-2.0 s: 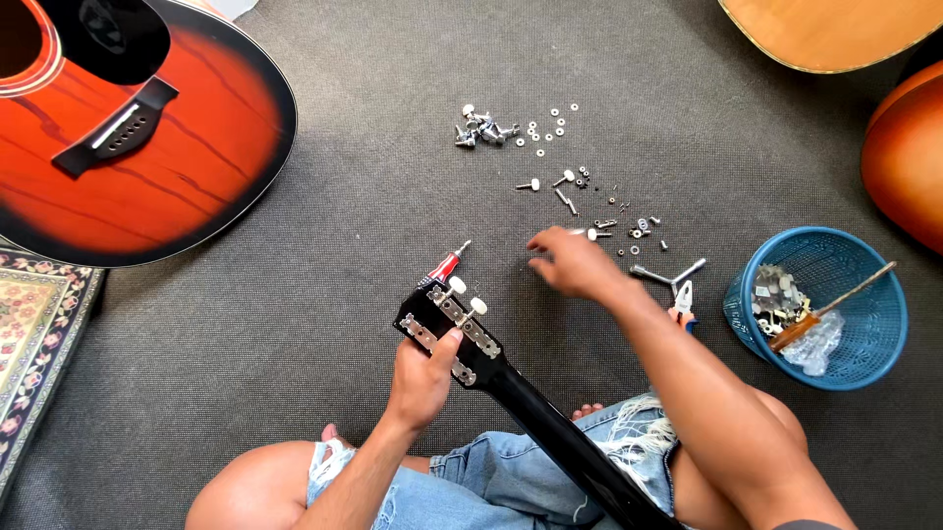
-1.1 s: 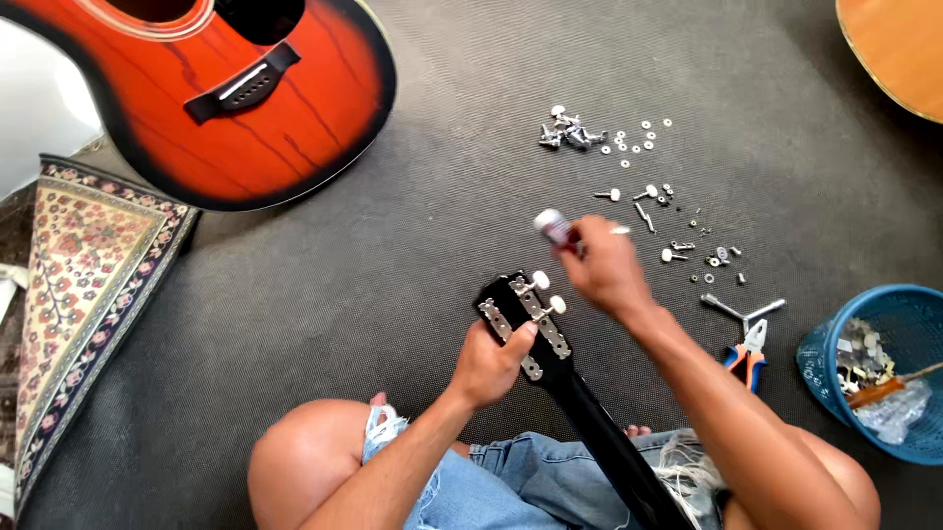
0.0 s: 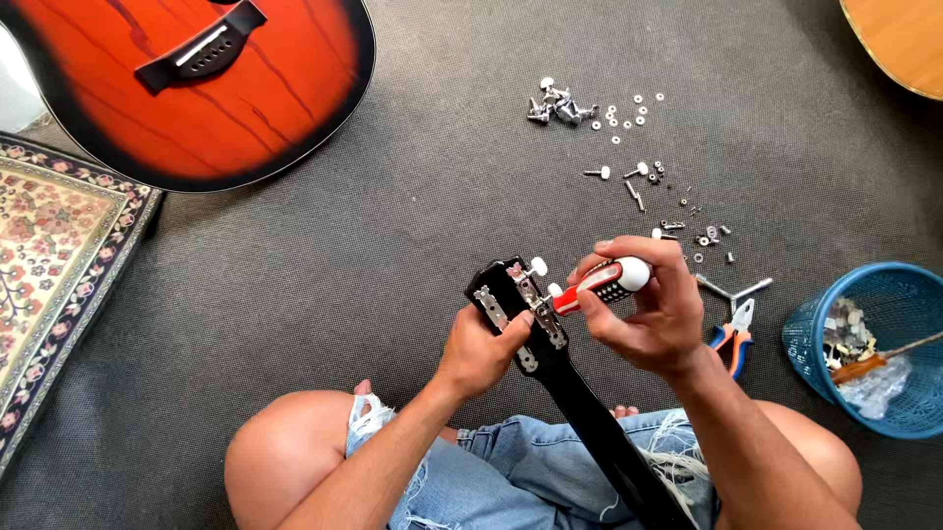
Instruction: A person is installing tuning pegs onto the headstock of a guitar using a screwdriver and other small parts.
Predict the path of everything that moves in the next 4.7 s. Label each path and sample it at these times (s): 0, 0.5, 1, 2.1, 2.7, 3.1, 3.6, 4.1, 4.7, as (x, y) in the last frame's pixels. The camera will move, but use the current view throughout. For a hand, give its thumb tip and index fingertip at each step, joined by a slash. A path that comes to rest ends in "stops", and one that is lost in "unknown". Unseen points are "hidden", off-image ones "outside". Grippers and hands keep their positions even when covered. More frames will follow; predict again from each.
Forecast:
stars-and-stripes screwdriver: (597, 286) (593, 289) (580, 298) (556, 327) stops
right hand: (575, 291)/(603, 249) (578, 293)/(604, 249) (573, 300)/(596, 258) (596, 316)/(578, 292) (575, 328)/(586, 302) (580, 332)/(585, 299) (575, 342)/(584, 309) (577, 328)/(582, 295) (581, 339)/(580, 293)

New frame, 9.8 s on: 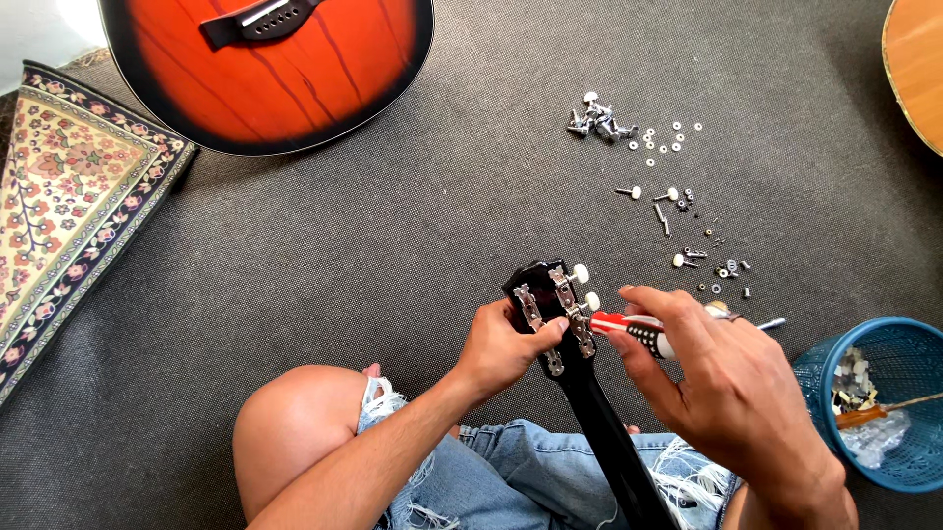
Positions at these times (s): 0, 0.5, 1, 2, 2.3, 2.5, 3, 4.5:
stars-and-stripes screwdriver: (629, 327) (629, 331) (627, 326) (616, 334) (608, 336) (608, 334) (617, 328) hidden
left hand: (565, 323)/(565, 315) (565, 321)/(567, 315) (565, 320)/(567, 318) (562, 318)/(566, 319) (561, 319)/(563, 323) (559, 319)/(560, 324) (556, 320)/(553, 334) (549, 323)/(546, 307)
right hand: (621, 344)/(629, 296) (629, 341)/(626, 299) (622, 347)/(626, 308) (618, 361)/(610, 327) (607, 359)/(606, 337) (601, 351)/(609, 331) (597, 336)/(620, 322) (592, 273)/(583, 272)

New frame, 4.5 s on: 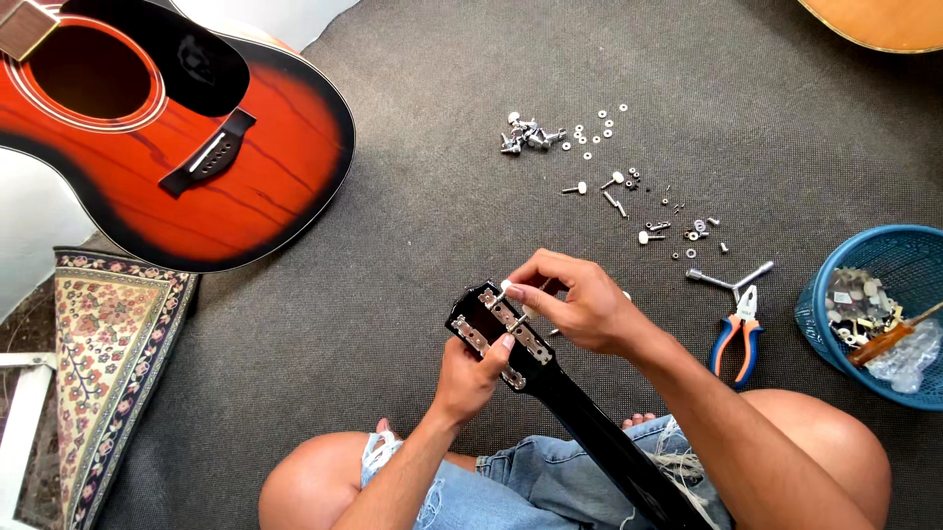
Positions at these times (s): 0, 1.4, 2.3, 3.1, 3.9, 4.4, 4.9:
right hand: (512, 288)/(506, 289) (532, 298)/(546, 320) (525, 309)/(541, 330) (524, 326)/(523, 315) (522, 310)/(540, 330) (524, 308)/(537, 333) (507, 281)/(505, 300)

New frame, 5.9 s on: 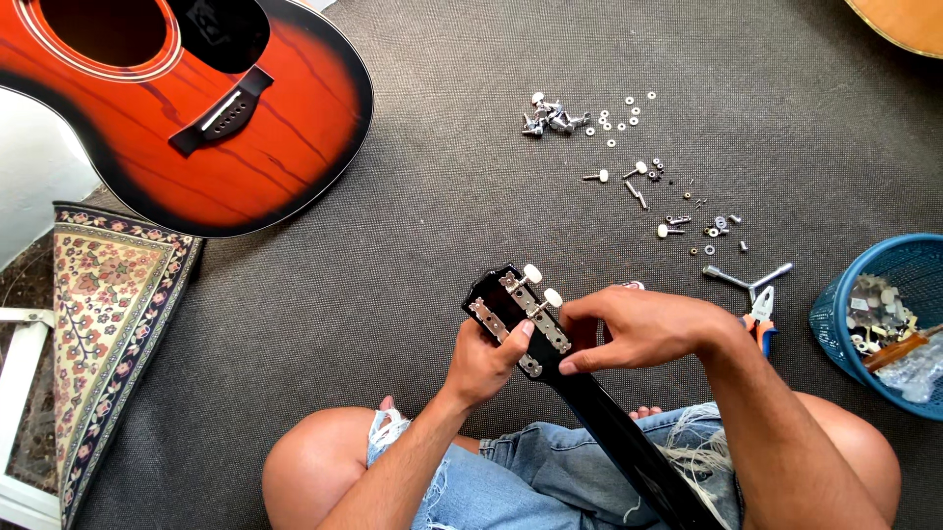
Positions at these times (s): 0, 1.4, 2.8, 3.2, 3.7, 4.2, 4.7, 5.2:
tuning peg with white knob: (667, 231) (667, 231) (667, 231) (667, 231) (665, 230) (624, 227) (592, 314) (582, 312)
left hand: (534, 323)/(533, 311) (551, 321)/(555, 333) (537, 325)/(551, 322) (544, 322)/(551, 317) (544, 325)/(549, 321) stops
right hand: (564, 368)/(572, 355) (760, 200)/(761, 197) (706, 211)/(701, 201) (712, 216)/(704, 207) (664, 239)/(665, 229) (627, 229)/(630, 226) (595, 333)/(590, 327) (582, 332)/(582, 325)

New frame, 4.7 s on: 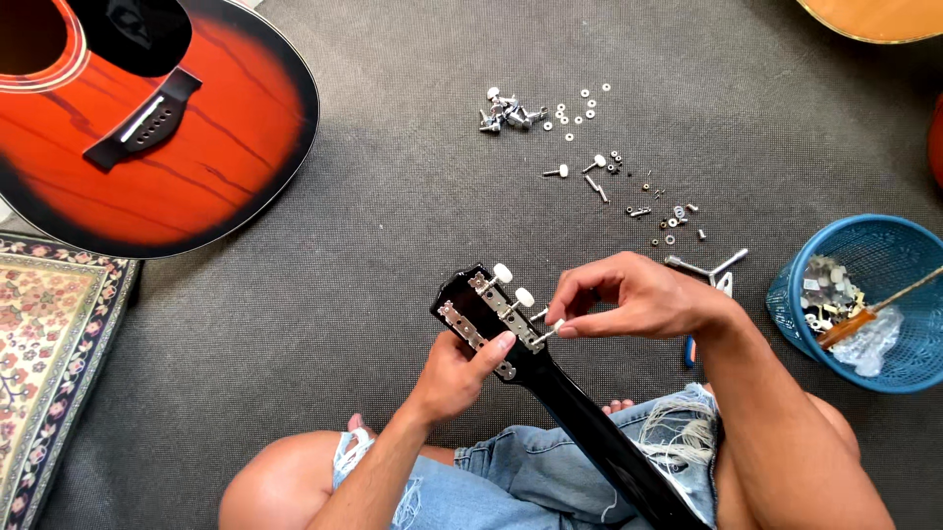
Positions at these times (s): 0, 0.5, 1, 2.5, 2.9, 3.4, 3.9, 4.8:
tuning peg with white knob: (553, 330) (542, 327) (539, 329) (535, 332) (533, 334) (536, 329) stops
left hand: (519, 333)/(523, 324) (516, 333)/(520, 321) (517, 334)/(521, 322) (528, 355)/(529, 325) (528, 353)/(508, 370) (528, 353)/(519, 359) (526, 350)/(513, 367) (529, 349)/(501, 322)
right hand: (562, 334)/(556, 328) (548, 335)/(548, 327) (544, 329)/(548, 325) (542, 340)/(541, 330) (541, 341)/(537, 329) (547, 340)/(525, 323) (543, 340)/(533, 330) (541, 337)/(530, 331)

